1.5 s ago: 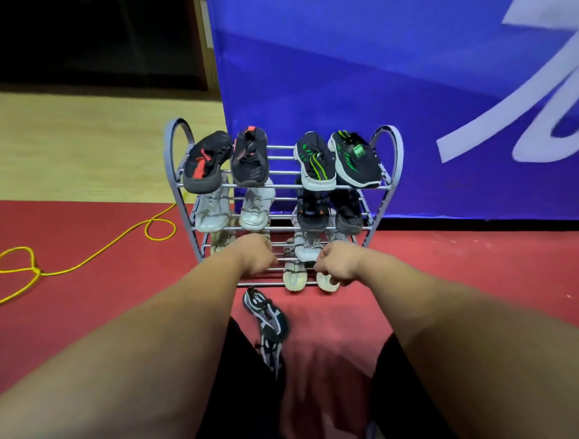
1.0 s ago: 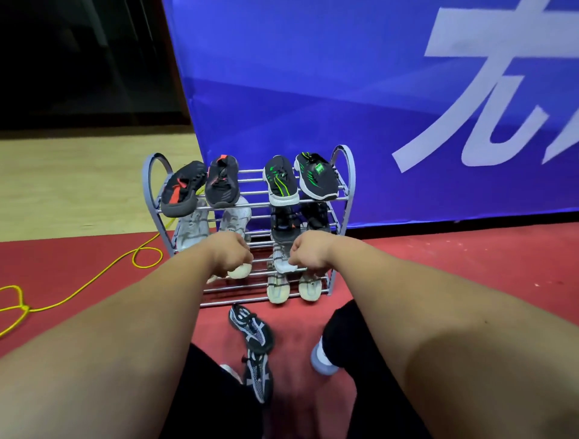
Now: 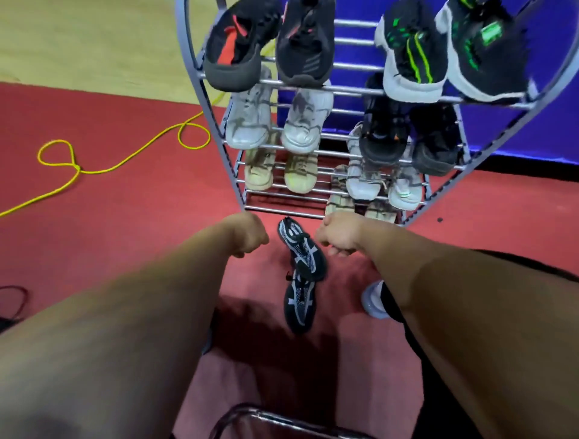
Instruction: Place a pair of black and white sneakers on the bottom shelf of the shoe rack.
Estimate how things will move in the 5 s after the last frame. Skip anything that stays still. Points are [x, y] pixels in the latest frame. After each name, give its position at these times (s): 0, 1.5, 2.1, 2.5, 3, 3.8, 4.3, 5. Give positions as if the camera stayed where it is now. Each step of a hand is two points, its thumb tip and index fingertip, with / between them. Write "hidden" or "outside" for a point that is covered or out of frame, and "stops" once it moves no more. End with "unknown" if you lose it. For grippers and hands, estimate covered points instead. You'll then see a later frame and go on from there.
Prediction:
black and white sneaker: [302, 248] [272, 253] [271, 251] [276, 262] [278, 265] [279, 263] [279, 263] [266, 245]
black and white sneaker: [300, 301] [300, 301] [300, 301] [302, 292] [303, 295] [302, 291] [299, 284] [295, 247]
left hand: [263, 247]/[263, 236] [238, 245]/[241, 253] [258, 260]/[264, 260] [262, 284]/[265, 284] [266, 290]/[269, 291] [270, 288]/[273, 291] [269, 289]/[272, 292] [260, 263]/[264, 264]
right hand: [320, 238]/[325, 243] [294, 240]/[290, 241] [309, 245]/[307, 247] [295, 281]/[294, 290] [299, 288]/[299, 296] [301, 286]/[297, 293] [291, 271]/[291, 276] [291, 253]/[288, 250]

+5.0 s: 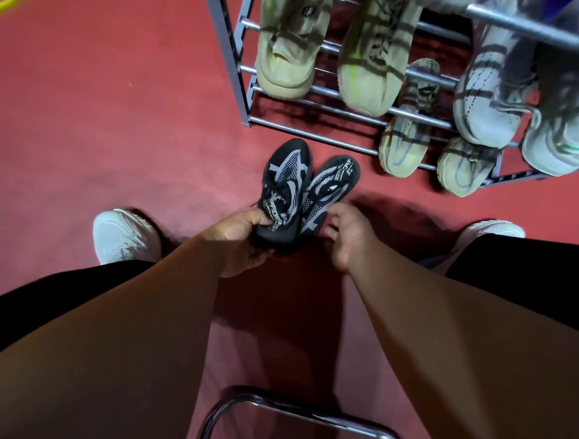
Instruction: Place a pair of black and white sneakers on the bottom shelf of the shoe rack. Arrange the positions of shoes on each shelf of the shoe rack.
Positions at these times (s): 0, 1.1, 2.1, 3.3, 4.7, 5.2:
black and white sneaker: [284, 192] [277, 197] [294, 130] [292, 120] [296, 127] [296, 127]
black and white sneaker: [324, 193] [329, 191] [353, 138] [340, 130] [356, 141] [356, 141]
left hand: [274, 226]/[279, 226] [273, 231]/[283, 232] [284, 142]/[289, 134] [281, 132]/[282, 136] outside unknown
right hand: [322, 210]/[317, 204] [304, 231]/[300, 229] [349, 156]/[356, 142] [331, 149]/[329, 149] outside unknown

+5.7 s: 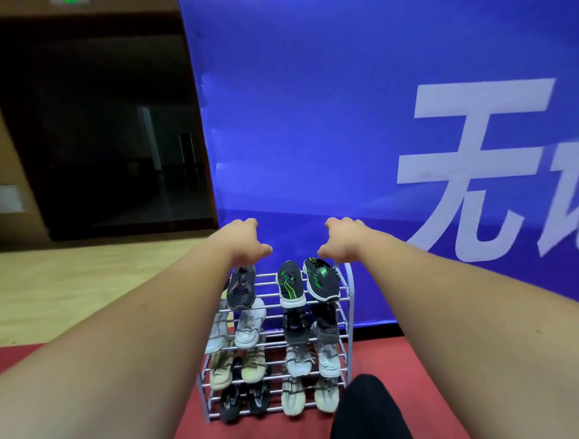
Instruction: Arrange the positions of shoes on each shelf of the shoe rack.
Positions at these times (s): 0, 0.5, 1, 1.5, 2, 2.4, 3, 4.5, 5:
black sneaker with green stripes: [320, 279] [320, 279] [320, 279] [320, 279] [320, 279] [320, 279] [321, 278] [326, 268] [307, 258]
left hand: [269, 246]/[252, 226] [277, 237]/[260, 215] [276, 267]/[262, 256] [294, 281]/[283, 276] [300, 290]/[282, 276] [308, 295]/[288, 276] [302, 297]/[292, 286] [291, 273]/[285, 272] [270, 264]/[274, 269]
right hand: [327, 250]/[331, 234] [335, 235]/[339, 218] [310, 261]/[315, 251] [322, 277]/[324, 274] [321, 283]/[327, 272] [325, 286]/[331, 277] [328, 289]/[335, 288] [333, 277]/[333, 272] [334, 270]/[329, 268]

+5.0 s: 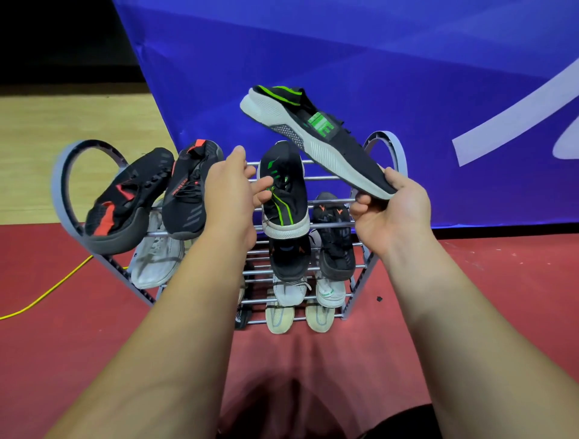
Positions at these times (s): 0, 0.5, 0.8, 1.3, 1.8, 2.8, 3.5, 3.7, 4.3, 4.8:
black sneaker with green stripes: [318, 142] [293, 169] [303, 167] [329, 141] [347, 138] [334, 193] [333, 181] stops
left hand: [240, 153]/[249, 165] [195, 134]/[227, 146] [225, 154]/[236, 150] [284, 173]/[277, 159] [330, 189]/[302, 169] [311, 230]/[275, 205] [311, 227]/[275, 203] [310, 227]/[276, 201] [315, 225]/[282, 199] [318, 226]/[284, 201]
right hand: [377, 175]/[368, 171] [363, 178]/[352, 178] [386, 147]/[359, 151] [330, 145]/[330, 149] [356, 159]/[346, 153] [336, 190]/[340, 187] [320, 222]/[348, 185] [318, 220]/[352, 190] [317, 220]/[347, 201] [320, 219]/[341, 196]

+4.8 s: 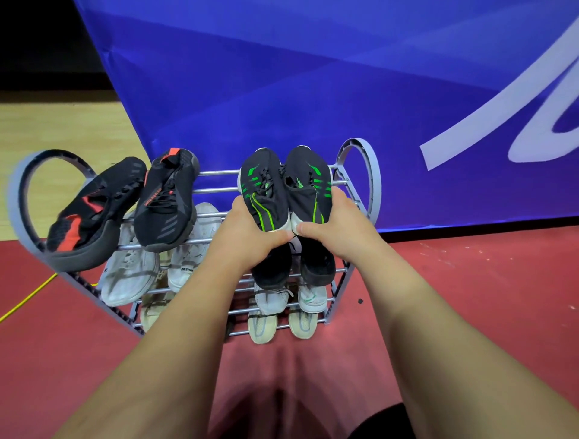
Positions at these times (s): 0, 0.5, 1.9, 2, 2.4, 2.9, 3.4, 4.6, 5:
black sneaker with red accents: [96, 214] [96, 214] [59, 204] [43, 206] outside outside outside [83, 206] [97, 205]
black sneaker with red accents: [166, 199] [166, 199] [167, 195] [170, 192] [140, 185] [157, 190] [167, 189] [174, 197] [172, 197]
left hand: [297, 232]/[262, 208] [142, 207]/[138, 200] [122, 234]/[82, 222] [111, 227]/[81, 222] [0, 189]/[46, 196] [29, 204]/[56, 202] [129, 216]/[130, 209] [120, 239]/[87, 217] [123, 240]/[89, 219]
right hand: [299, 224]/[318, 201] [216, 205]/[222, 198] [182, 225]/[180, 215] [184, 221]/[178, 211] [207, 206]/[203, 210] [243, 160]/[213, 167] [179, 205]/[169, 202] [144, 246]/[178, 204] [146, 244]/[173, 202]

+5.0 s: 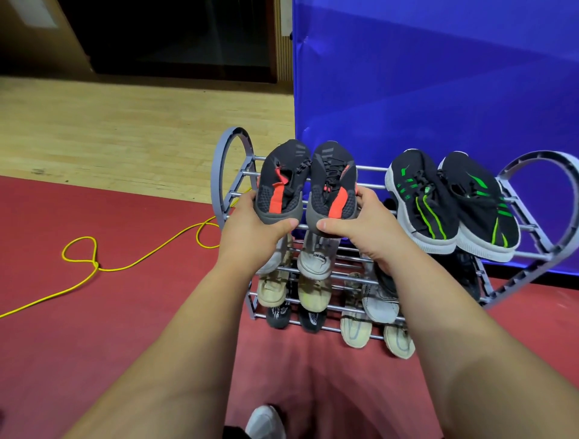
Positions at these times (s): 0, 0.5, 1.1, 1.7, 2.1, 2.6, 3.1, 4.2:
dark gray sneaker with orange logo: [385, 281] [385, 281] [385, 281] [385, 281] [403, 271] [391, 264] [379, 280] [447, 276]
left hand: [295, 218]/[267, 193] [295, 219]/[267, 193] [302, 279]/[303, 280] [397, 284]/[383, 281] [394, 286]/[393, 287] [374, 271]/[380, 264] [319, 279]/[323, 272] [410, 271]/[406, 274]
right hand: [317, 227]/[338, 191] [310, 222]/[340, 187] [369, 312]/[378, 317] [478, 298]/[481, 312] [456, 289]/[461, 287] [469, 289]/[468, 296] [458, 275]/[451, 292] [444, 276]/[433, 277]

